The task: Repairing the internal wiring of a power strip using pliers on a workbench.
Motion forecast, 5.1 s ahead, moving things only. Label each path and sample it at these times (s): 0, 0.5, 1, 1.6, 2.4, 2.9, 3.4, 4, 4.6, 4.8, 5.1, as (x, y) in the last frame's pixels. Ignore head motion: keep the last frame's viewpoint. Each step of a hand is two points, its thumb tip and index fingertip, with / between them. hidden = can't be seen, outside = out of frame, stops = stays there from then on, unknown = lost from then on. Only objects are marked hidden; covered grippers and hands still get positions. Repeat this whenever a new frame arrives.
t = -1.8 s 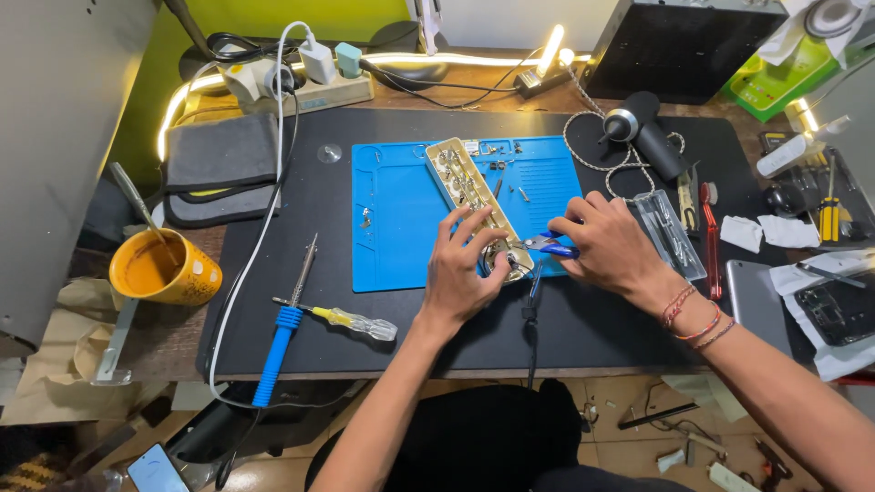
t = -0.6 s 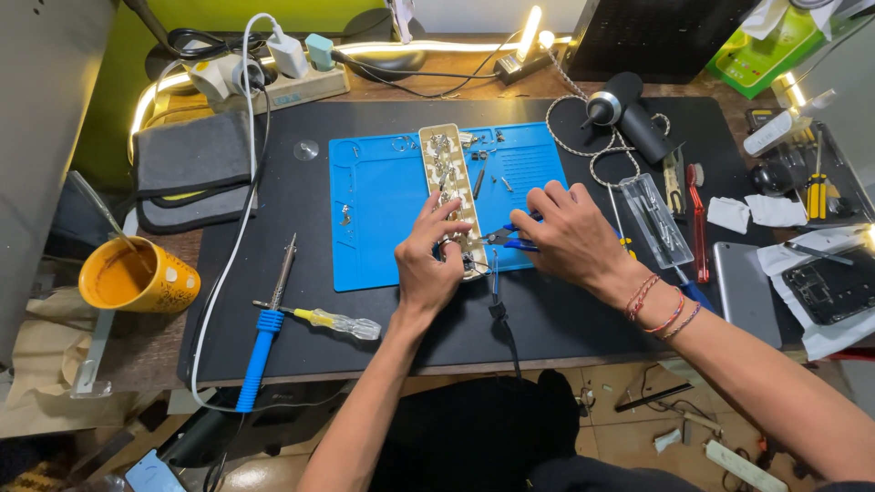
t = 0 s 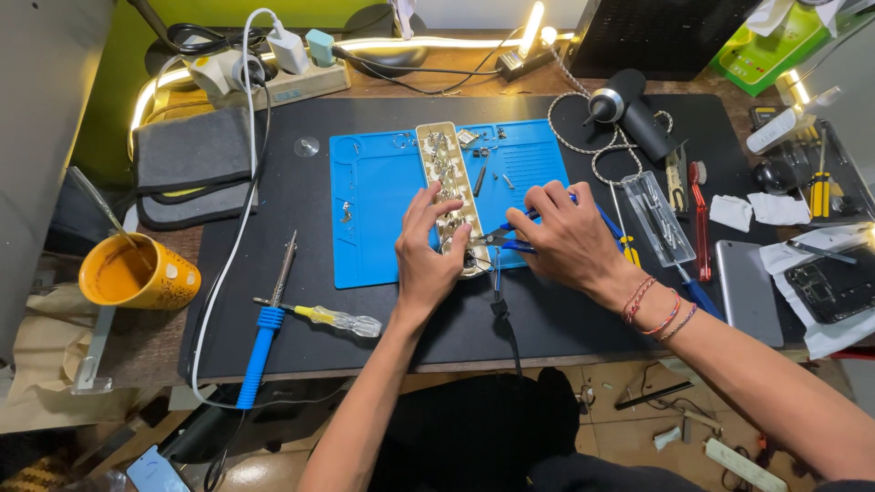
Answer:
left hand: (467, 227)/(461, 204) (474, 223)/(460, 204) (475, 223)/(461, 204) (472, 224)/(472, 216) (465, 230)/(473, 214) (470, 228)/(477, 215) (474, 242)/(480, 219) (478, 231)/(482, 220) (473, 237)/(476, 227) stops
right hand: (525, 224)/(512, 215) (525, 221)/(521, 221) (531, 216)/(524, 219) (524, 218)/(527, 215) (523, 222)/(515, 207) (520, 232)/(525, 226) (531, 244)/(516, 226) (534, 240)/(514, 221) (526, 227)/(524, 219) (524, 228)/(522, 220) (520, 235)/(519, 223)

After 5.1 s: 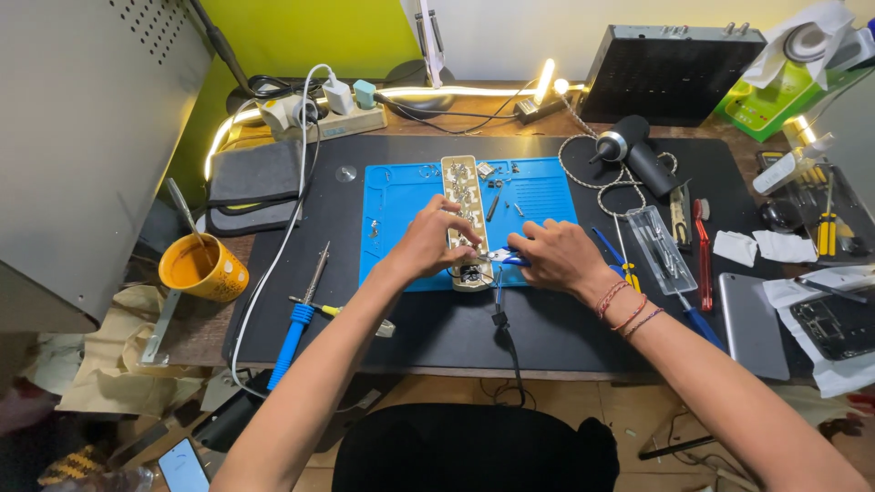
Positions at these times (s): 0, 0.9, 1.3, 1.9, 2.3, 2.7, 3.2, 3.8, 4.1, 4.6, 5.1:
left hand: (475, 254)/(477, 245) (477, 255)/(477, 244) (474, 253)/(475, 244) (476, 246)/(478, 240) (480, 246)/(466, 207) (487, 245)/(461, 201) (485, 250)/(466, 201) (481, 249)/(466, 203) (484, 250)/(472, 207) stops
right hand: (525, 256)/(524, 245) (530, 266)/(515, 252) (533, 238)/(520, 233) (534, 239)/(522, 236) (529, 252)/(518, 238) (528, 252)/(518, 241) (532, 264)/(513, 246) (532, 269)/(518, 248) (526, 267)/(505, 253) (532, 266)/(510, 246) (534, 268)/(512, 248)

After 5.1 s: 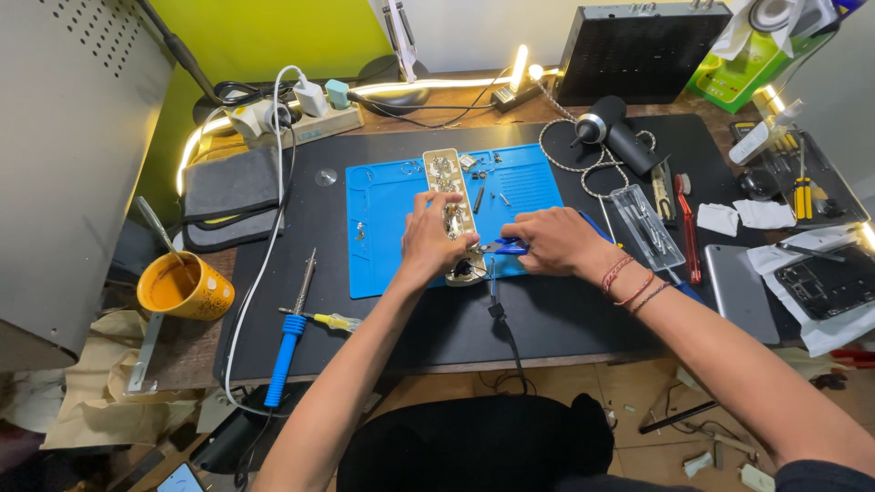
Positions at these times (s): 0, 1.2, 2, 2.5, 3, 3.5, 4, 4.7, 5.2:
blue-handled pliers: (507, 246) (511, 257) (499, 268) (488, 266) (488, 263) (490, 263) (498, 257) (502, 245) (500, 246)
right hand: (527, 255)/(503, 237) (508, 268)/(516, 266) (497, 281)/(509, 293) (487, 279)/(502, 290) (481, 270)/(497, 278) (479, 269)/(495, 277) (481, 264)/(498, 271) (485, 255)/(502, 248) (485, 261)/(505, 256)

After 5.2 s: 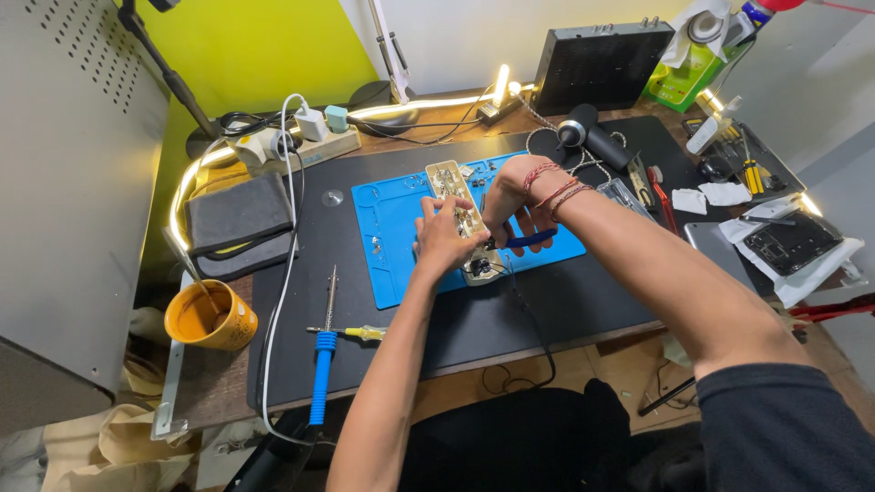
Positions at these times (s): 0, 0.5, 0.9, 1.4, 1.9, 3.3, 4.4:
blue-handled pliers: (514, 239) (515, 241) (521, 258) (508, 262) (518, 261) (516, 263) (535, 248)
left hand: (490, 237)/(468, 211) (491, 238)/(469, 212) (489, 240)/(470, 215) (489, 241)/(473, 218) (485, 247)/(481, 230) (473, 284)/(482, 233) (487, 275)/(495, 239)
right hand: (503, 254)/(519, 248) (500, 252)/(519, 248) (506, 256)/(528, 264) (508, 265)/(527, 274) (511, 266)/(522, 285) (512, 272)/(525, 284) (534, 257)/(552, 272)

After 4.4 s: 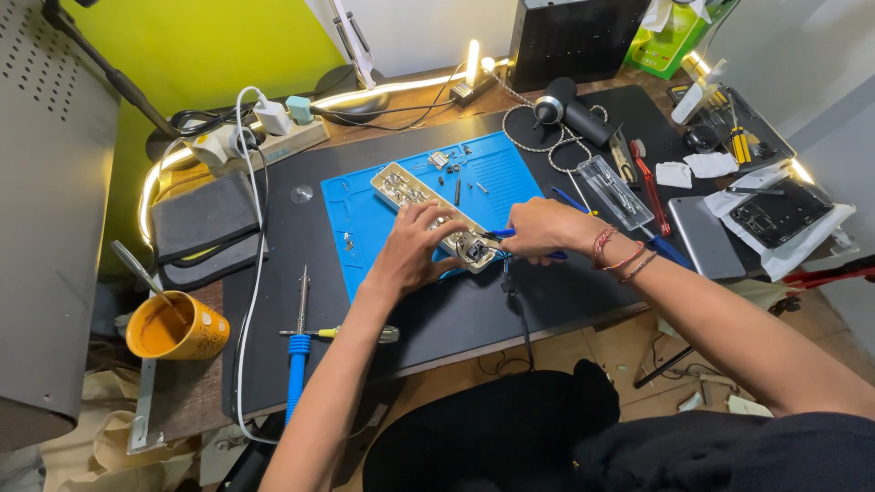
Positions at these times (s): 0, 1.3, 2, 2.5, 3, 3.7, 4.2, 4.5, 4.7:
blue-handled pliers: (509, 236) hidden (522, 258) (529, 252) (527, 248) (505, 242) (502, 244) (519, 247) (531, 249)
right hand: (507, 245)/(528, 260) (493, 233)/(533, 266) (486, 231)/(523, 272) (489, 234)/(525, 266) (490, 233)/(526, 264) (488, 231)/(526, 263) (488, 243)/(521, 251) (491, 233)/(529, 265) (489, 234)/(527, 266)

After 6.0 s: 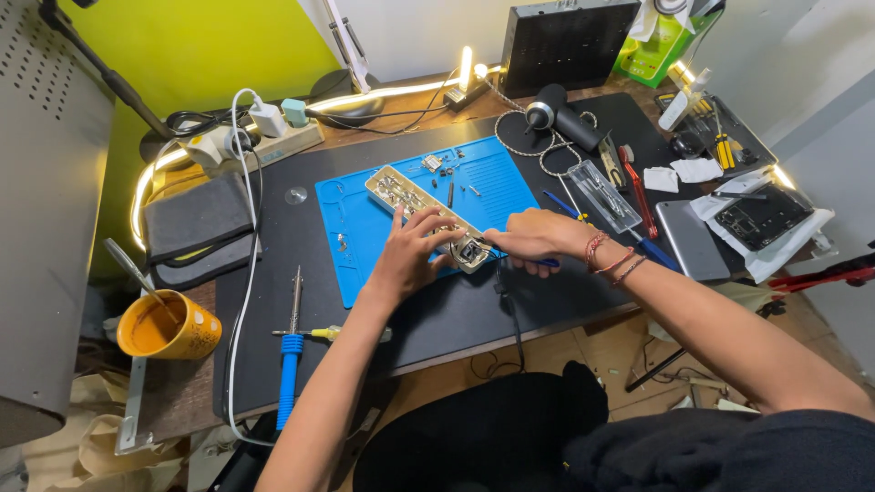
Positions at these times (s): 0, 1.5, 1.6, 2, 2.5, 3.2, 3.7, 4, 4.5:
blue-handled pliers: (520, 254) (518, 249) (519, 251) (519, 254) (496, 244) (496, 243) (498, 241) stops
left hand: (453, 263)/(461, 240) (453, 264)/(463, 237) (453, 263)/(463, 237) (452, 262)/(463, 237) (453, 264)/(461, 239) (452, 264)/(462, 227) (451, 265)/(445, 216) stops
right hand: (486, 239)/(520, 270) (485, 238)/(521, 265) (486, 234)/(521, 263) (481, 235)/(516, 269) (482, 240)/(514, 253) (480, 238)/(516, 256) (481, 235)/(520, 253) stops

